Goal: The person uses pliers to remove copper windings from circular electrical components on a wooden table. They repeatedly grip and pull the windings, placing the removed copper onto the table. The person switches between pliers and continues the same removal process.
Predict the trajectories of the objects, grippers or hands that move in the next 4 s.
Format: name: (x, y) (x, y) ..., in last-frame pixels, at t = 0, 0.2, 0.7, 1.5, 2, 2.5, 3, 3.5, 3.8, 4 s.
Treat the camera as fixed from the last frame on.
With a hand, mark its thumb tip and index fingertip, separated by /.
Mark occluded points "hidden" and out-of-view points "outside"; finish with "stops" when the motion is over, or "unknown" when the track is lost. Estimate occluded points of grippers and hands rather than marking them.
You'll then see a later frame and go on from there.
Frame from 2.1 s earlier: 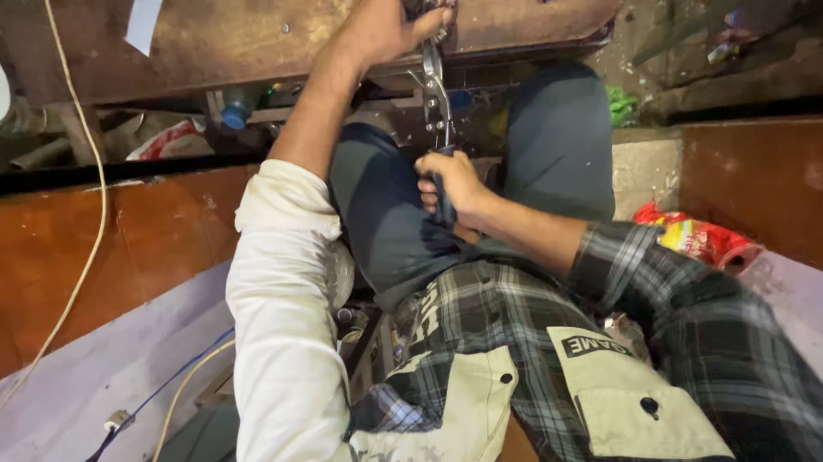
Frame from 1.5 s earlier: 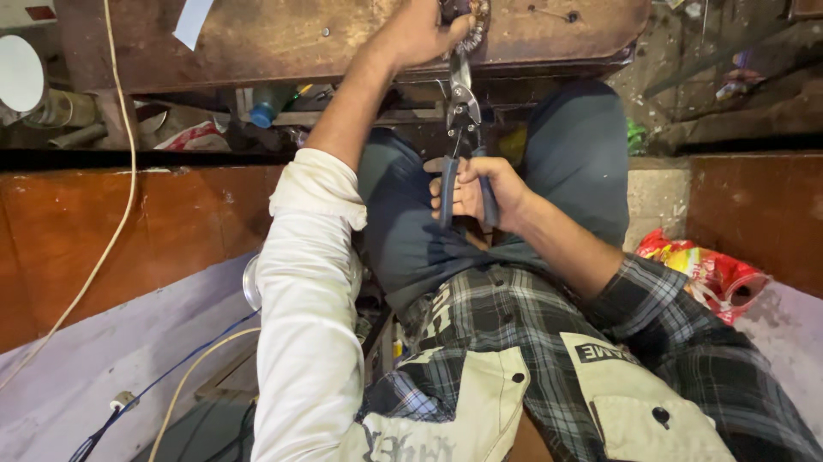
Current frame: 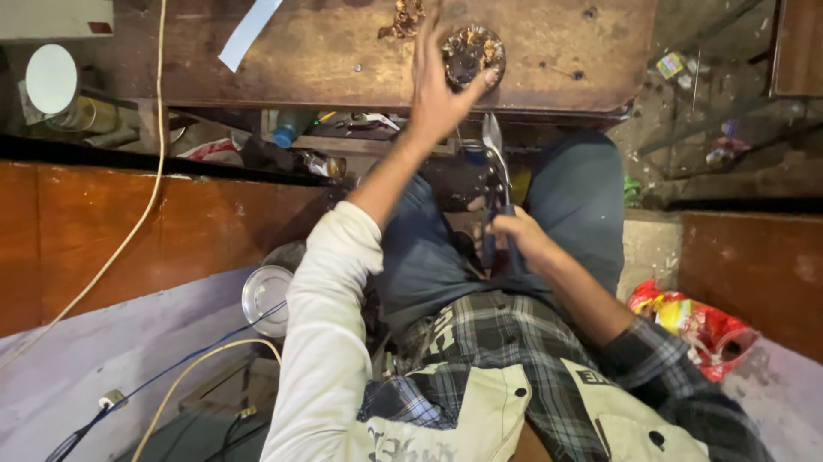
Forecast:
metal snips with grey-blue handles: (498, 193) (502, 189) (497, 186) (494, 188) (493, 186) (478, 172) (487, 167) stops
round stator with copper windings: (473, 58) (472, 61) (467, 64) (464, 67) (464, 67) (464, 67) (475, 61) (485, 68) stops
left hand: (488, 75)/(443, 25) (490, 92)/(464, 87) (476, 77)/(468, 76) (411, 35)/(385, 23) (496, 211)/(494, 196) (489, 194)/(484, 182) (492, 11)/(493, 11) (495, 54)/(504, 46) (493, 57)/(499, 21) (496, 60)/(500, 37)
right hand: (493, 227)/(474, 208) (495, 230)/(485, 210) (490, 225)/(483, 210) (488, 227)/(482, 216) (488, 230)/(496, 189) (483, 237)/(479, 200) (502, 218)/(478, 199) (515, 210)/(476, 205) (496, 218)/(479, 207) (507, 217)/(472, 208)

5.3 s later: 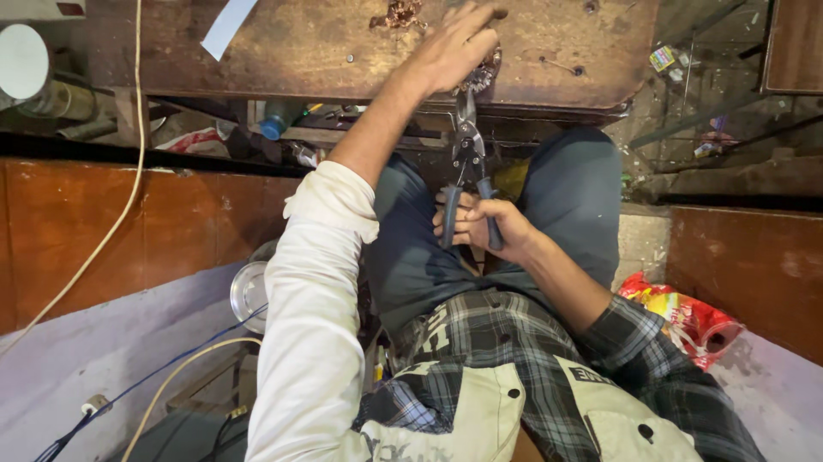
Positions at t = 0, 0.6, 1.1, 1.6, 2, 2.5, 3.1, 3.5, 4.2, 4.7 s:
left hand: (490, 36)/(496, 7) (497, 93)/(529, 35) (490, 94)/(526, 44) (486, 68)/(506, 36) (474, 47)/(475, 30) (459, 53)/(465, 18) (474, 115)/(517, 48) unknown
right hand: (474, 213)/(438, 201) (501, 200)/(467, 204) (476, 210)/(449, 208) (442, 205)/(454, 209) (459, 227)/(429, 209) (461, 211)/(426, 194) (480, 205)/(449, 201) (445, 204)/(444, 202) (473, 210)/(465, 199) (489, 222)/(491, 194)

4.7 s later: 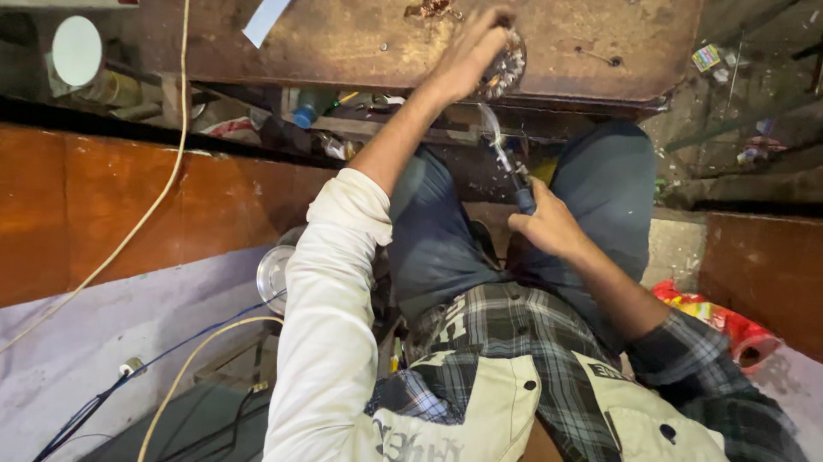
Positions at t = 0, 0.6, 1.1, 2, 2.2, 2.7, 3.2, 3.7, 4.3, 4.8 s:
metal snips with grey-blue handles: (507, 162) (496, 167) (497, 163) (524, 139) (516, 144) (502, 139) (495, 143) (480, 133) (487, 144) (490, 139)
round stator with copper windings: (498, 64) (500, 60) (500, 62) (518, 30) (516, 30) (508, 32) (504, 31) (493, 41) stops
left hand: (503, 44)/(507, 24) (503, 37)/(501, 15) (503, 40)/(490, 17) (505, 40)/outside (503, 44)/outside (507, 31)/outside (514, 53)/outside (497, 53)/outside (499, 35)/outside (498, 43)/outside
right hand: (516, 223)/(520, 195) (507, 225)/(467, 206) (508, 218)/(464, 202) (529, 186)/(498, 178) (512, 190)/(492, 177) (488, 180)/(481, 184) (484, 186)/(475, 185) (467, 182)/(469, 196) (481, 190)/(458, 187) (486, 170)/(454, 176)

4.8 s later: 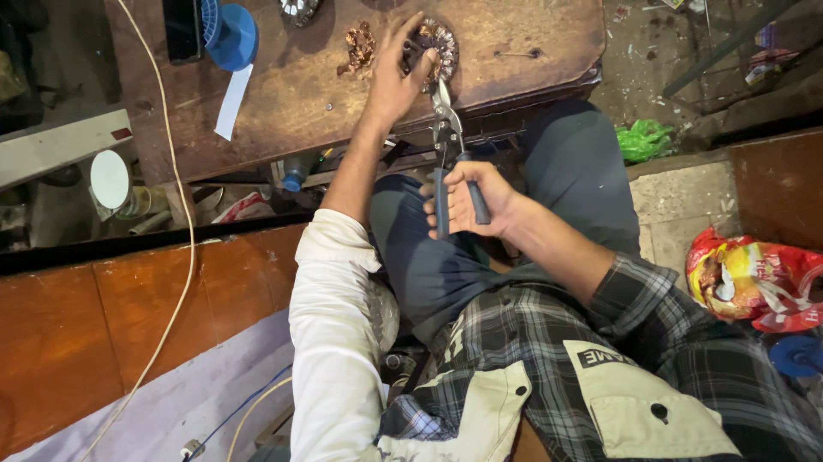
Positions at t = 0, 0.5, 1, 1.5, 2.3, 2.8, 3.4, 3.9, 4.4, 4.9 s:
metal snips with grey-blue handles: (449, 146) (457, 143) (451, 142) (448, 125) (454, 135) stops
round stator with copper windings: (430, 51) (431, 45) (430, 49) (420, 49) (419, 44) (420, 44) (415, 40) (415, 42) (416, 45) (428, 47)
left hand: (432, 54)/(418, 14) (435, 61)/(431, 9) (438, 57)/(429, 14) (424, 50)/(417, 13) (424, 61)/(410, 58) (420, 71)/(409, 65) (421, 63)/(407, 60) (425, 55)/(396, 11) (425, 50)/(401, 4) (429, 49)/(416, 34)
right hand: (454, 177)/(427, 191) (458, 177)/(453, 190) (458, 172)/(439, 189) (455, 172)/(464, 178) (456, 181)/(445, 183) (464, 167)/(441, 182) (455, 190)/(454, 186) (448, 187)/(428, 183) (458, 179)/(432, 187) (462, 170)/(435, 184)

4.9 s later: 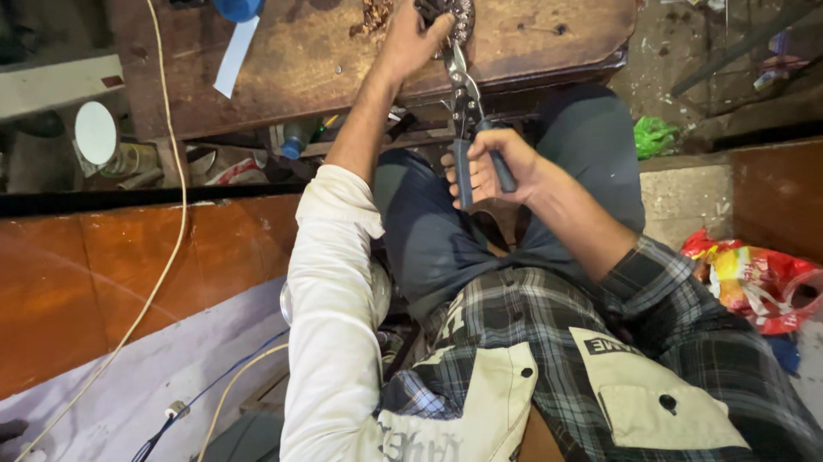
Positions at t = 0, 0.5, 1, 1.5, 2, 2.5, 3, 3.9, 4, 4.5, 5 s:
metal snips with grey-blue handles: (465, 113) (459, 115) (458, 115) (462, 120) (475, 137) (471, 139) (466, 126) (480, 132) (476, 132) (477, 130) (475, 120)
round stator with copper windings: (446, 19) (446, 25) (431, 12) (429, 11) (431, 12) (431, 12) (440, 21) (459, 30) (453, 28) stops
left hand: (448, 21)/(436, 5) (447, 21)/(438, 4) (448, 25)/outside (427, 24)/(417, 23) outside/(367, 1) outside (437, 1)/outside (453, 72)/outside (450, 64)/outside (447, 60)/outside (448, 58)/outside
right hand: (476, 148)/(446, 162) (466, 154)/(452, 165) (456, 151)/(448, 160) (455, 168)/(461, 173) (475, 178)/(482, 168) (475, 187)/(478, 168) (472, 177)/(452, 165) (492, 170)/(464, 174) (485, 173)/(467, 171) (481, 173)/(469, 176) (470, 173)/(475, 175)

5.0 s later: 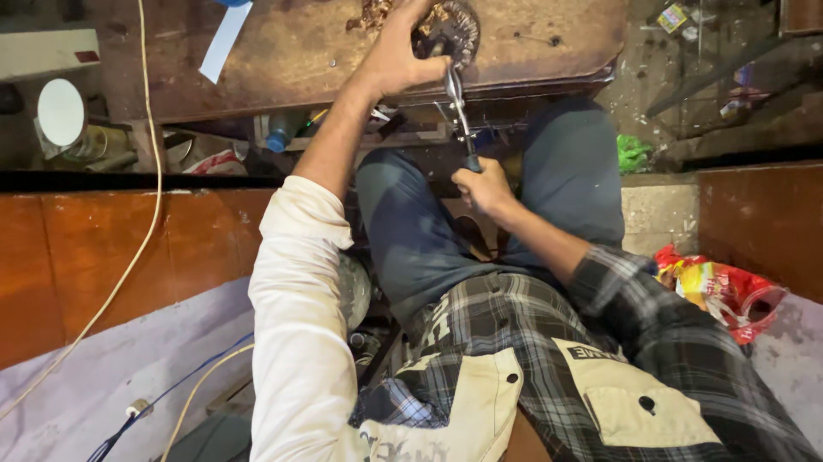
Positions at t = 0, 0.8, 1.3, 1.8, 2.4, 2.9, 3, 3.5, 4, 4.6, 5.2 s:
metal snips with grey-blue handles: (463, 126) (460, 137) (465, 136) (456, 118) (454, 142) (464, 128) (464, 123) (464, 118) (453, 154) (443, 142) (451, 137)
round stator with copper windings: (447, 33) (449, 35) (448, 43) (444, 37) (440, 35) (449, 37) (445, 32) (433, 35) (424, 34) (424, 36) (431, 38)
left hand: (442, 63)/outside (450, 65)/(441, 2) (438, 73)/(444, 2) (434, 66)/(431, 16) (424, 54)/(420, 7) (436, 60)/(435, 19) (435, 55)/(434, 9) (424, 43)/outside (414, 4)/outside (413, 34)/outside (419, 44)/(417, 6)
right hand: (456, 178)/(461, 180) (469, 184)/(442, 178) (477, 176)/(455, 175) (459, 169)/(466, 174) (461, 187)/(441, 180) (469, 171)/(457, 167) (468, 168)/(458, 167) (468, 154)/(491, 138) (460, 199)/(444, 188) (458, 191)/(424, 187) (462, 181)/(438, 183)

